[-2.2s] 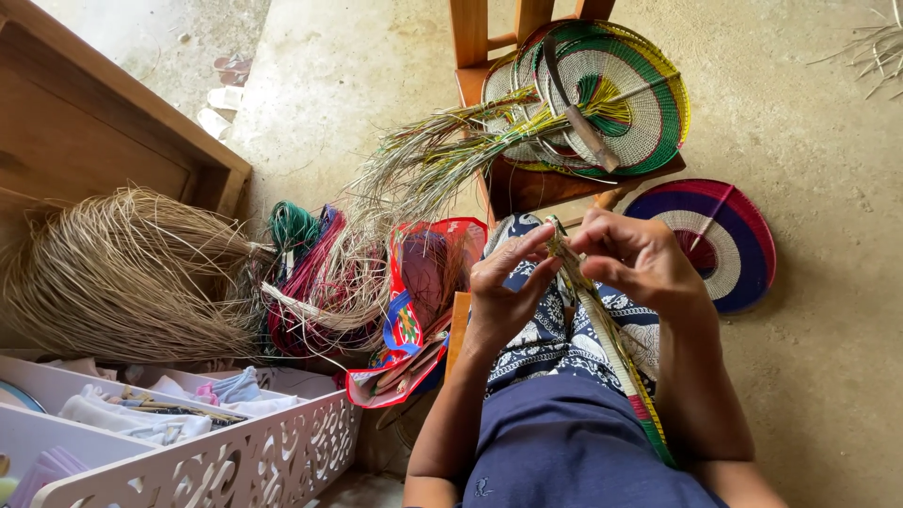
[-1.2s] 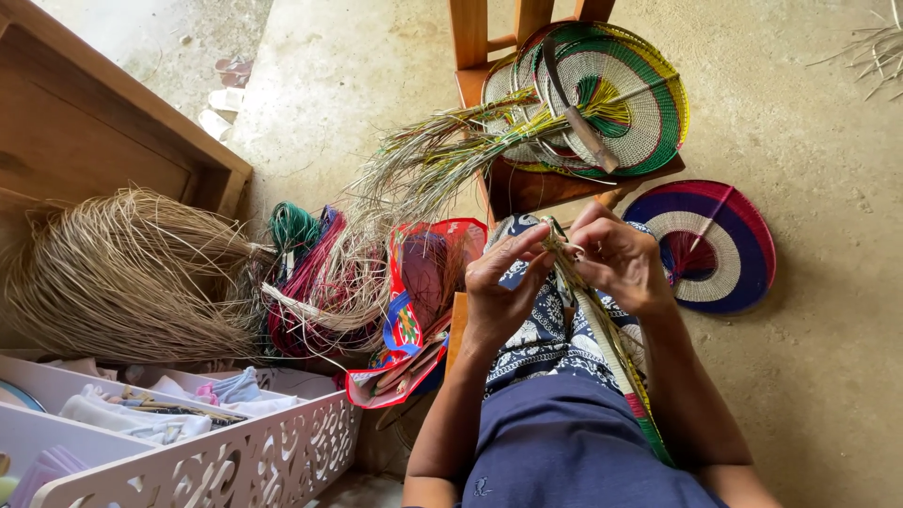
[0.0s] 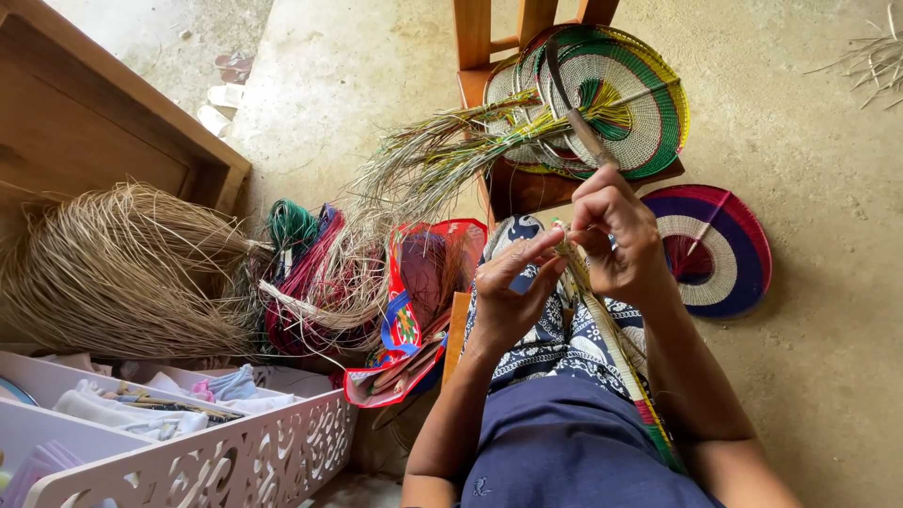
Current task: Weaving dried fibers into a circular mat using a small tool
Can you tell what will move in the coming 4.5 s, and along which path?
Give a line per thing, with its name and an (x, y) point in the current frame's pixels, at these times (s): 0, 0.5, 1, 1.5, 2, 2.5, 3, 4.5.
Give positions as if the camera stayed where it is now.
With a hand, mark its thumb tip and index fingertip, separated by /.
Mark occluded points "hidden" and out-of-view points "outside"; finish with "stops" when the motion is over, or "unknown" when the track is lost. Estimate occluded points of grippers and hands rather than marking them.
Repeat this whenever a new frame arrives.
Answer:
green and yellow woven fan with wrapped handle: (617, 353) (616, 353) (614, 351) (618, 352) (621, 353) (634, 359) (672, 361) (693, 348)
left hand: (565, 260)/(563, 231) (576, 255)/(565, 231) (553, 246)/(541, 222) (555, 251)/(544, 226) (562, 253)/(555, 230) (580, 251)/(575, 226) (677, 233)/(671, 220) (677, 229)/(694, 203)
right hand: (566, 232)/(571, 231) (576, 218)/(580, 211) (566, 279)/(570, 277) (569, 252)/(552, 237) (578, 246)/(560, 245) (580, 246)/(581, 242) (653, 239)/(663, 238) (709, 227)/(698, 229)

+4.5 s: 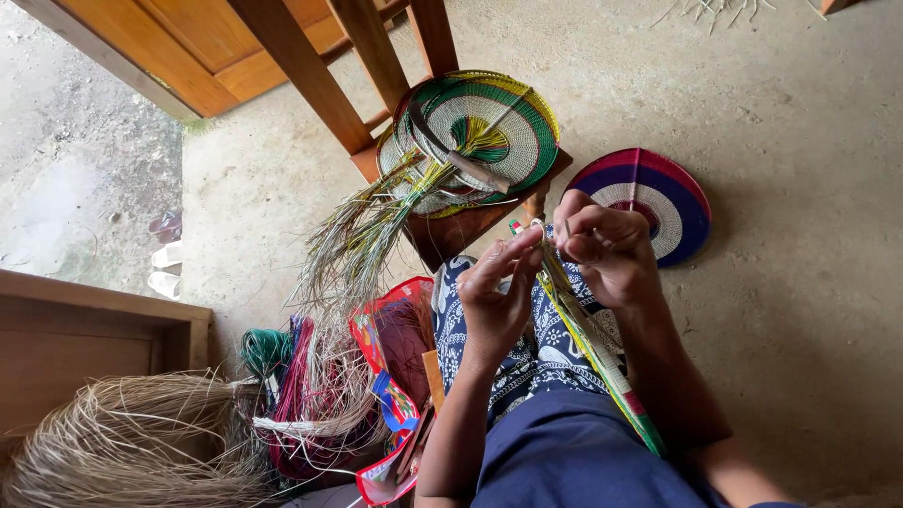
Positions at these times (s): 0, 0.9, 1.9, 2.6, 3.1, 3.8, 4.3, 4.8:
green and yellow woven fan with wrapped handle: (594, 350) (595, 331) (604, 335) (609, 337) (585, 340) (551, 360) stops
left hand: (540, 251)/(539, 227) (535, 248)/(534, 227) (544, 251)/(547, 231) (566, 263)/(562, 240) (534, 251)/(528, 248) (450, 292)/(443, 269) (456, 295)/(447, 271) (467, 282)/(455, 265)
right hand: (559, 242)/(558, 244) (555, 241)/(558, 258) (555, 244)/(561, 257) (569, 237)/(568, 239) (534, 222)/(534, 221) (510, 242)/(494, 242) (485, 265)/(472, 265) (486, 269)/(472, 265)

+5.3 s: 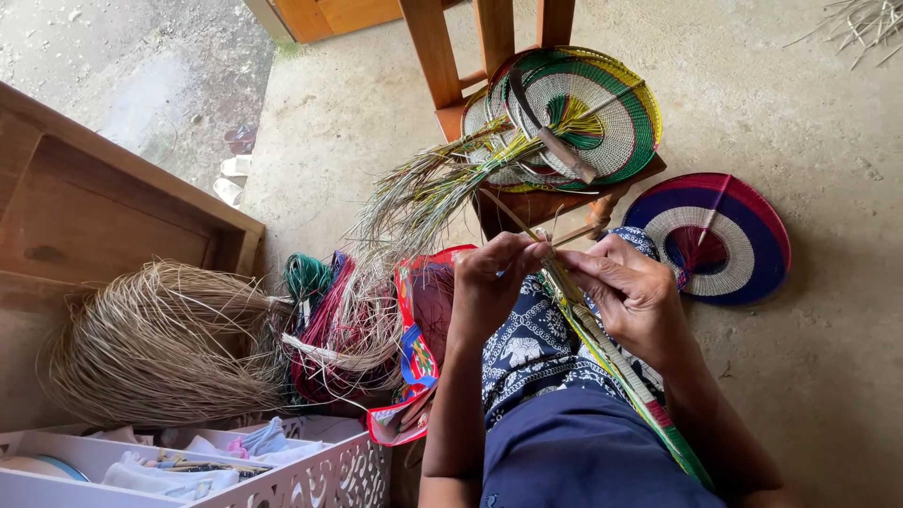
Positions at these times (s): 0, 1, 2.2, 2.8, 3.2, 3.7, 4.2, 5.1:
green and yellow woven fan with wrapped handle: (618, 367) (638, 373) (627, 367) (623, 367) (620, 368) (624, 375) stops
left hand: (541, 249)/(541, 251) (575, 237)/(574, 243) (557, 265)/(553, 253) (536, 232)/(527, 234) (536, 237)/(528, 238) (559, 248)/(550, 244) (548, 247)/(539, 246) (557, 253)/(549, 254)
right hand: (570, 270)/(554, 258) (589, 250)/(584, 246) (560, 251)/(564, 245) (570, 244)/(565, 245) (568, 251)/(567, 253) (551, 273)/(567, 255) (548, 270)/(565, 255) (560, 267)/(578, 259)

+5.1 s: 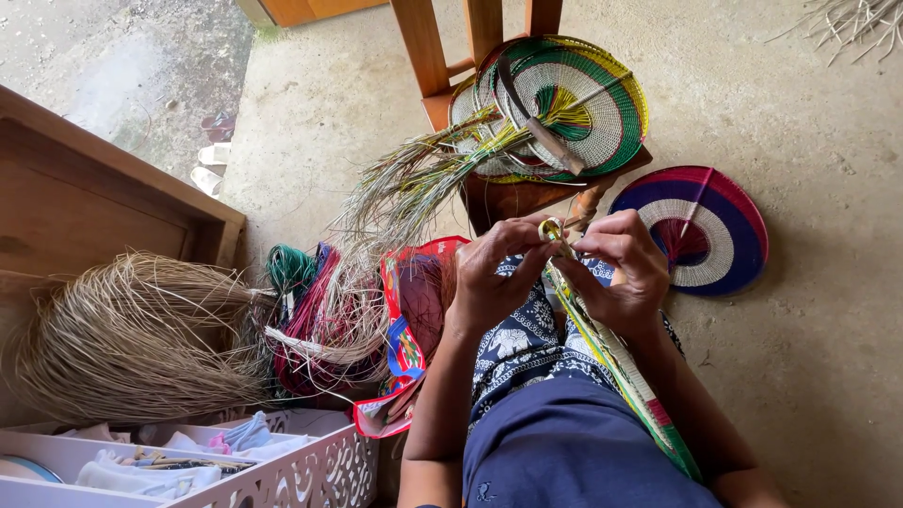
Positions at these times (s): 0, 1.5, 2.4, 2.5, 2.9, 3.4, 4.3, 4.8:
green and yellow woven fan with wrapped handle: (619, 367) (617, 357) (618, 362) (618, 362) (616, 365) (606, 359) stops
left hand: (551, 240)/(542, 242) (546, 227)/(549, 203) (559, 228)/(562, 214) (559, 227)/(563, 213) (560, 233)/(563, 230) (472, 274)/(488, 274) (526, 236)/(516, 240) (526, 236)/(514, 242)
right hand: (553, 255)/(571, 246) (584, 274)/(582, 265) (576, 248)/(560, 237) (574, 244)/(556, 234) (568, 243)/(564, 242) (550, 243)/(553, 239) (554, 246)/(549, 243) (555, 247)/(549, 247)

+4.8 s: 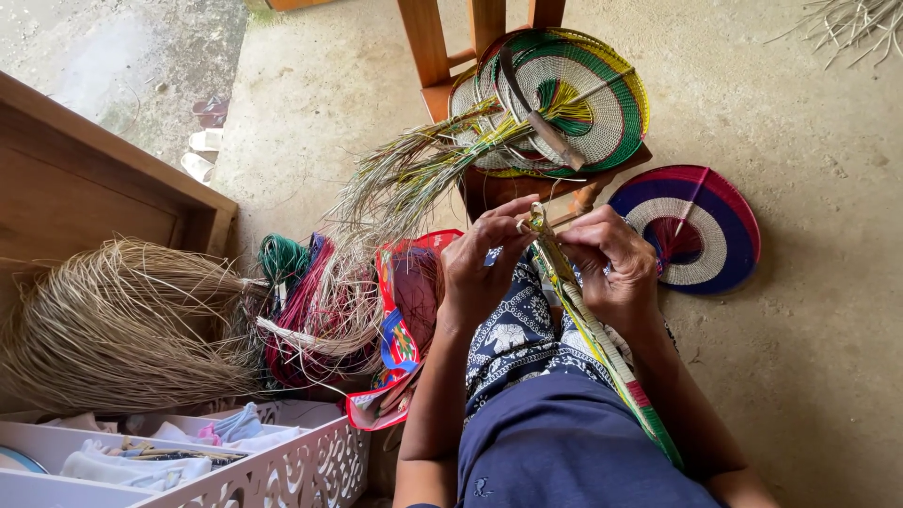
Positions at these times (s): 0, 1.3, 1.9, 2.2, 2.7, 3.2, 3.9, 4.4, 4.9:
green and yellow woven fan with wrapped handle: (607, 353) (615, 360) (618, 355) (620, 344) (614, 340) (619, 339) (624, 343) stops
left hand: (532, 229)/(520, 236) (556, 234)/(547, 239) (561, 219)/(561, 190) (566, 221)/(567, 172) (576, 222)/(582, 174) (585, 220)/(591, 176) (604, 225)/(612, 192) (608, 229)/(616, 197) (614, 241)/(622, 200)
right hand: (560, 242)/(554, 241) (557, 236)/(562, 249) (588, 278)/(590, 286) (602, 269)/(602, 266) (612, 225)/(599, 207) (607, 225)/(596, 205) (622, 225)/(609, 212) (624, 213)/(620, 219) (633, 250)/(634, 234)

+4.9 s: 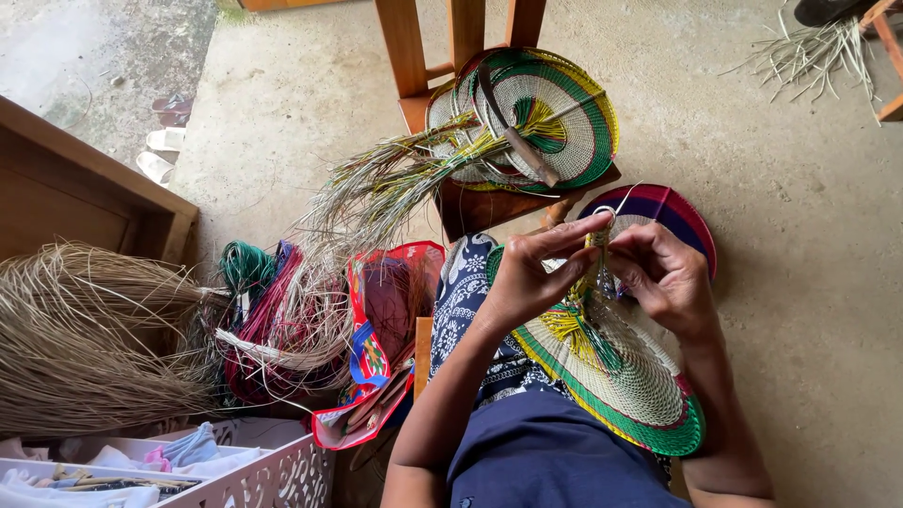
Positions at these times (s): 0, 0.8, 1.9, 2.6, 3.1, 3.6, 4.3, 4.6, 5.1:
green and yellow woven fan with wrapped handle: (607, 357) (606, 356) (612, 357) (615, 359) (616, 357) (614, 359) (604, 359) (591, 357) (586, 358)
left hand: (596, 256)/(606, 216) (593, 253)/(606, 217) (596, 258)/(614, 215) (601, 257)/(621, 219) (601, 255)/(621, 214) (600, 258)/(618, 226) (575, 254)/(583, 245) (548, 213)/(551, 214) (551, 249)/(546, 226)
right hand: (612, 264)/(613, 248) (616, 257)/(621, 274) (613, 260)/(618, 277) (610, 258)/(613, 273) (604, 260)/(612, 272) (599, 253)/(614, 276) (561, 299)/(587, 284) (547, 293)/(573, 282) (546, 300)/(566, 292)

